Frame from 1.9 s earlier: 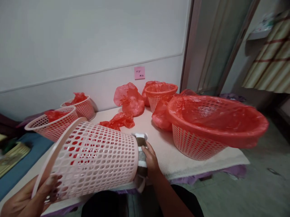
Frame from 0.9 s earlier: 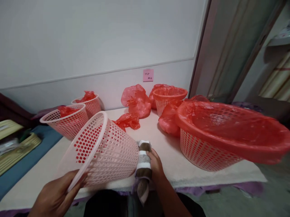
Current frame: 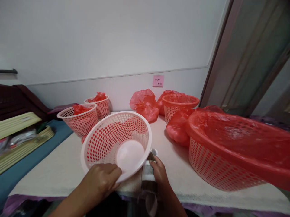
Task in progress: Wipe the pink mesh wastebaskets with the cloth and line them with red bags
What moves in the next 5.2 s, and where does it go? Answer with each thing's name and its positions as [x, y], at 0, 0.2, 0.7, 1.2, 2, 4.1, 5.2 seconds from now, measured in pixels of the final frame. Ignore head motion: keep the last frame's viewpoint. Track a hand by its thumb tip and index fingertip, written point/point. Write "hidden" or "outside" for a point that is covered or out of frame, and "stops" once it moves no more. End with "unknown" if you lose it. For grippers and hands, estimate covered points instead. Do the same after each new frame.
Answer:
pale pink mesh wastebasket: [118, 145] [119, 141] [125, 145] [126, 151] hidden hidden hidden
striped cloth: [149, 176] [147, 174] [150, 186] [152, 198] [148, 176] hidden hidden
left hand: [119, 175]/[117, 181] [119, 163]/[115, 166] [129, 182]/[125, 180] [136, 197]/[129, 196] unknown

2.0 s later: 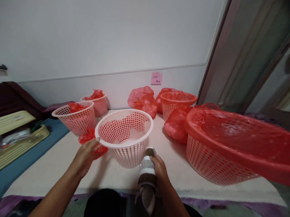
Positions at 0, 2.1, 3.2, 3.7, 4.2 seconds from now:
striped cloth: [147, 174] hidden hidden hidden [128, 170]

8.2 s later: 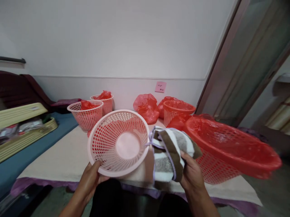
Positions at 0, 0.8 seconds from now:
left hand: [104, 160]/[105, 155] [103, 140]/[107, 141]

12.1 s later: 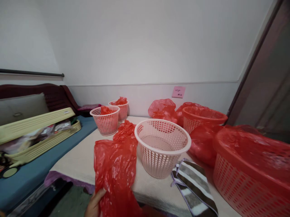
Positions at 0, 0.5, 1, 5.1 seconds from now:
pale pink mesh wastebasket: [161, 146] [161, 146] [161, 146] [162, 169]
red plastic bag: [116, 175] [115, 175] [99, 167] [170, 174]
left hand: [110, 190]/[109, 178] [107, 186]/[109, 176] [94, 176]/[90, 163] outside/[161, 215]

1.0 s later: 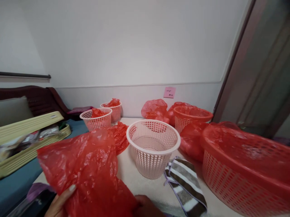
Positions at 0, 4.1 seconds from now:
pale pink mesh wastebasket: [153, 148] [154, 170]
red plastic bag: [88, 174] [160, 174]
left hand: [81, 184]/[78, 170] outside/[152, 216]

